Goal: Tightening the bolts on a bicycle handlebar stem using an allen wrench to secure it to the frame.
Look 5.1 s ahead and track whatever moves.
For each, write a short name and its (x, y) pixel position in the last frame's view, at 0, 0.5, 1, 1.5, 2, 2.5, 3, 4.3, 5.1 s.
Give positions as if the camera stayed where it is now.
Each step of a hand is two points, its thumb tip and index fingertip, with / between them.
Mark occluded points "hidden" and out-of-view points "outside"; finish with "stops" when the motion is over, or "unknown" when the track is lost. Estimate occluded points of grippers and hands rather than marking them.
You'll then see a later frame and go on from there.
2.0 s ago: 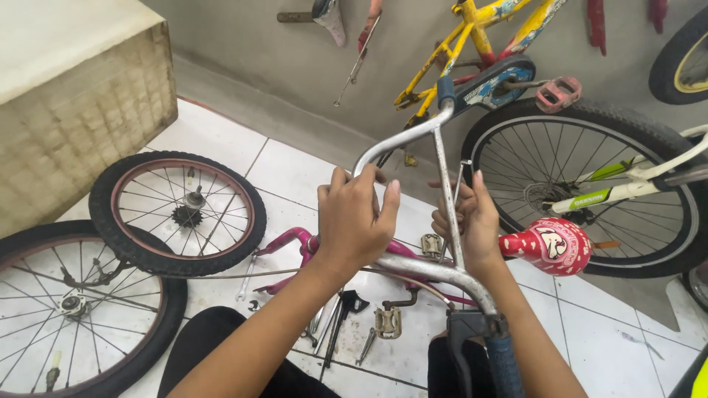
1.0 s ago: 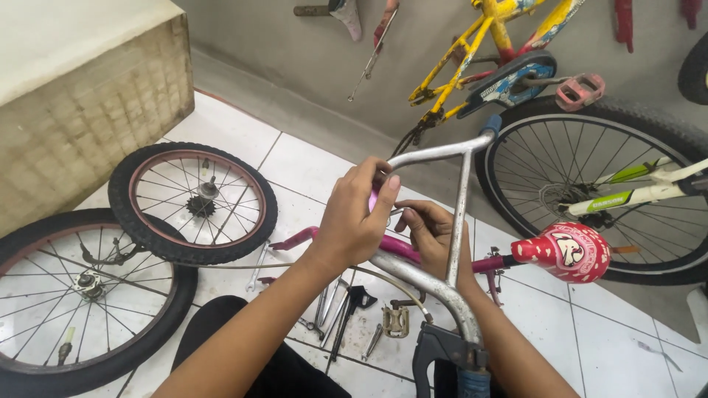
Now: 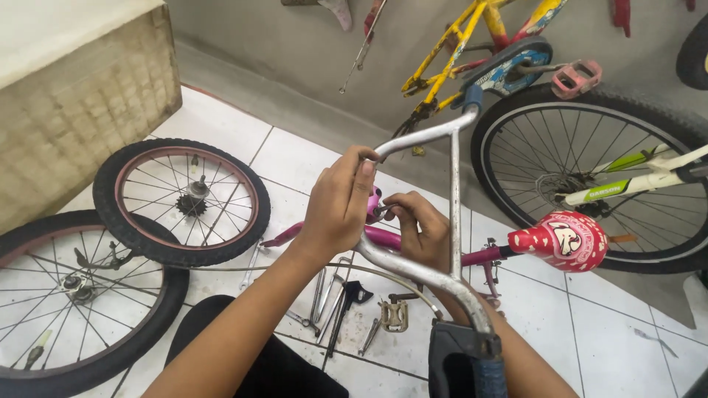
allen wrench: (388, 210) (476, 167) (422, 167) (389, 204) (389, 203) (387, 188) (494, 137) (440, 161) (483, 174)
left hand: (366, 164)/(381, 165) (371, 162)/(374, 164) (380, 174)/(374, 168) (378, 172)/(373, 168) (385, 175)/(378, 174) (375, 175)/(377, 176) (383, 182)/(380, 195) (396, 204)/(382, 209) (401, 208)/(402, 193)
right hand: (394, 202)/(381, 201) (485, 169)/(479, 168) (438, 128)/(454, 120) (400, 203)/(400, 208) (400, 205)/(389, 207) (400, 192)/(391, 194) (454, 151)/(482, 149) (453, 163)/(459, 171) (495, 191)/(476, 193)

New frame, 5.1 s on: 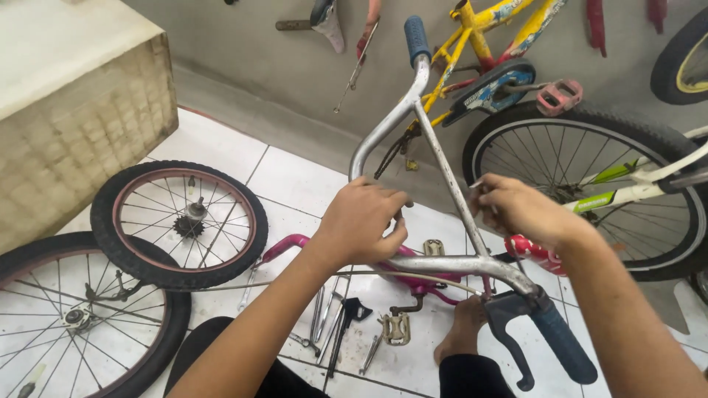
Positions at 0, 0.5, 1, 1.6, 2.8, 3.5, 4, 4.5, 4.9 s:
allen wrench: (476, 186) (423, 197) (407, 212) (400, 216) hidden (407, 206) (427, 187) (376, 198) (373, 199)
left hand: (397, 223)/(397, 208) (403, 197)/(413, 172) (405, 195)/(414, 174) (401, 197)/(412, 176) (410, 197)/(412, 183) (403, 203)/(416, 199) (367, 233)/(404, 177) (379, 233)/(339, 152) (362, 206)/(345, 155)
right hand: (488, 202)/(470, 205) (430, 199)/(418, 192) (406, 214)/(400, 214) (402, 218)/(393, 214) (397, 218)/(400, 214) (413, 206)/(408, 210) (434, 193)/(426, 194) (379, 201)/(364, 190) (376, 208)/(365, 195)

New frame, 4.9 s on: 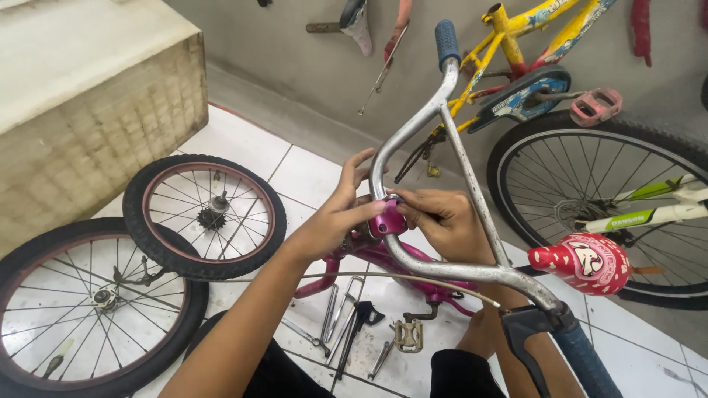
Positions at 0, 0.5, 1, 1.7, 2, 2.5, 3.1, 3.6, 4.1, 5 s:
allen wrench: (395, 198) (391, 201) (416, 220) (411, 218) (411, 219) (409, 215) (411, 209) (413, 210) (399, 193) (395, 205)
left hand: (384, 204)/(370, 151) (379, 181)/(381, 155) (396, 204)/(405, 207) (404, 229)/(372, 155) (401, 229)/(371, 154) stops
right hand: (398, 207)/(387, 193) (401, 216)/(388, 198) (434, 242)/(426, 223) (415, 247)/(416, 236) (423, 249)/(414, 230) (427, 233)/(422, 225) (421, 218)/(429, 217) (420, 219)/(419, 224) (408, 202)/(404, 205) (407, 220)/(397, 201)

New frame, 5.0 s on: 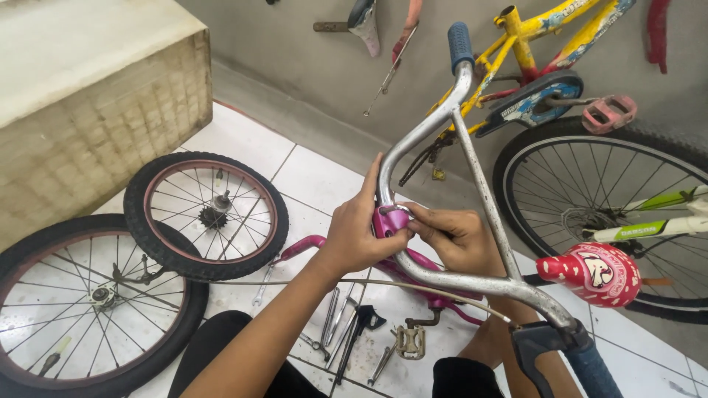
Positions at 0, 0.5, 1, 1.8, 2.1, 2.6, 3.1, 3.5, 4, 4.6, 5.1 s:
allen wrench: (403, 209) (399, 205) (399, 205) (417, 212) (414, 207) (414, 201) (451, 202) (425, 203) (431, 197) (422, 190) (439, 189)
left hand: (406, 238)/(382, 157) (406, 236)/(380, 155) (408, 235)/(381, 153) (406, 235)/(384, 153) (405, 234)/(383, 152) (402, 233)/(387, 157) (401, 230)/(403, 161) (400, 229)/(397, 158) (399, 227)/(393, 160) (403, 228)/(377, 162) (402, 229)/(373, 167)
right hand: (415, 225)/(405, 205) (413, 220)/(400, 200) (413, 220)/(397, 196) (425, 217)/(432, 233) (423, 212)/(429, 216) (418, 204)/(432, 208) (430, 217)/(428, 240) (415, 228)/(406, 238) (426, 220)/(414, 236) (415, 211)/(409, 221) (440, 206)/(431, 217)

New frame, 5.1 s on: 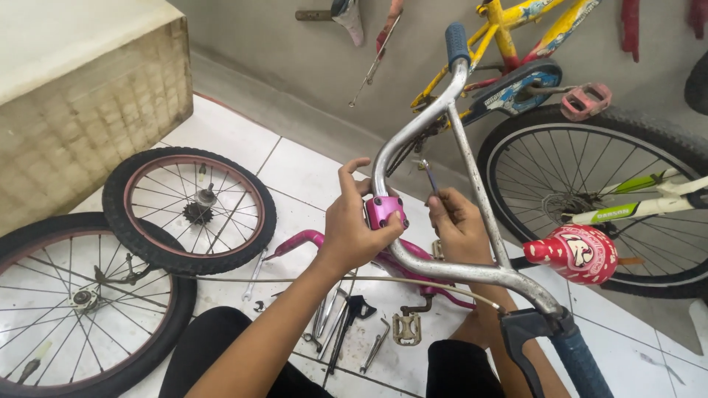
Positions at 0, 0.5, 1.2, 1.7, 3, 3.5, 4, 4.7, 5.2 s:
allen wrench: (431, 181) (406, 196) (409, 200) (388, 203) (387, 202) (387, 203) (408, 211) (405, 208) (404, 201)
left hand: (397, 221)/(367, 159) (402, 219)/(362, 178) (406, 219)/(368, 184) (405, 223)/(369, 184) (403, 223)/(370, 189) (400, 223)/(372, 189) (406, 223)/(368, 167) (404, 228)/(374, 160) (403, 229)/(373, 162)
right hand: (433, 197)/(424, 208) (429, 219)/(417, 202) (427, 219)/(411, 201) (400, 208)/(386, 194) (396, 203)/(393, 202) (395, 206)/(393, 201) (423, 232)/(404, 205) (422, 229)/(413, 205) (405, 205)/(405, 174)

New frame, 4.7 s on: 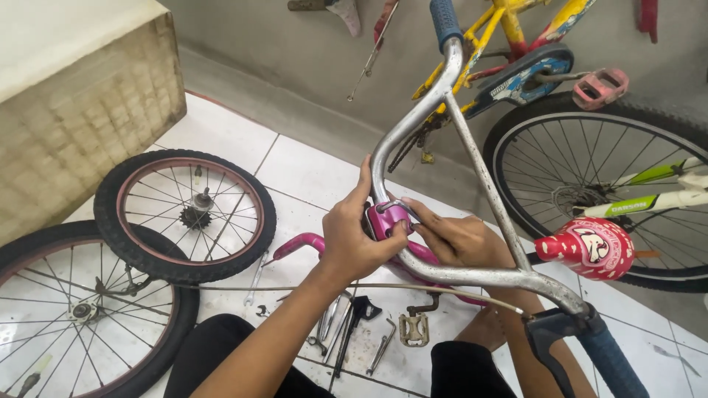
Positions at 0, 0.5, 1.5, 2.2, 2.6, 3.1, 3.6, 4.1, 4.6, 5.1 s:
allen wrench: (405, 207) (405, 199) (407, 194) (400, 198) (400, 197) (402, 198) (415, 210) (421, 204) (408, 177) (424, 218)
left hand: (404, 229)/(370, 158) (403, 231)/(369, 160) (403, 226)/(368, 155) (404, 226)/(369, 156) (404, 227)/(371, 156) (408, 231)/(381, 184) (404, 232)/(368, 160) (407, 235)/(372, 162) (406, 233)/(371, 162) (403, 229)/(367, 158)
right hand: (424, 229)/(413, 204) (406, 204)/(405, 171) (415, 204)/(400, 179) (407, 209)/(395, 191) (412, 212)/(399, 194) (412, 211)/(397, 198) (424, 235)/(407, 176) (435, 213)/(437, 221) (406, 166)/(398, 157) (445, 238)/(431, 249)

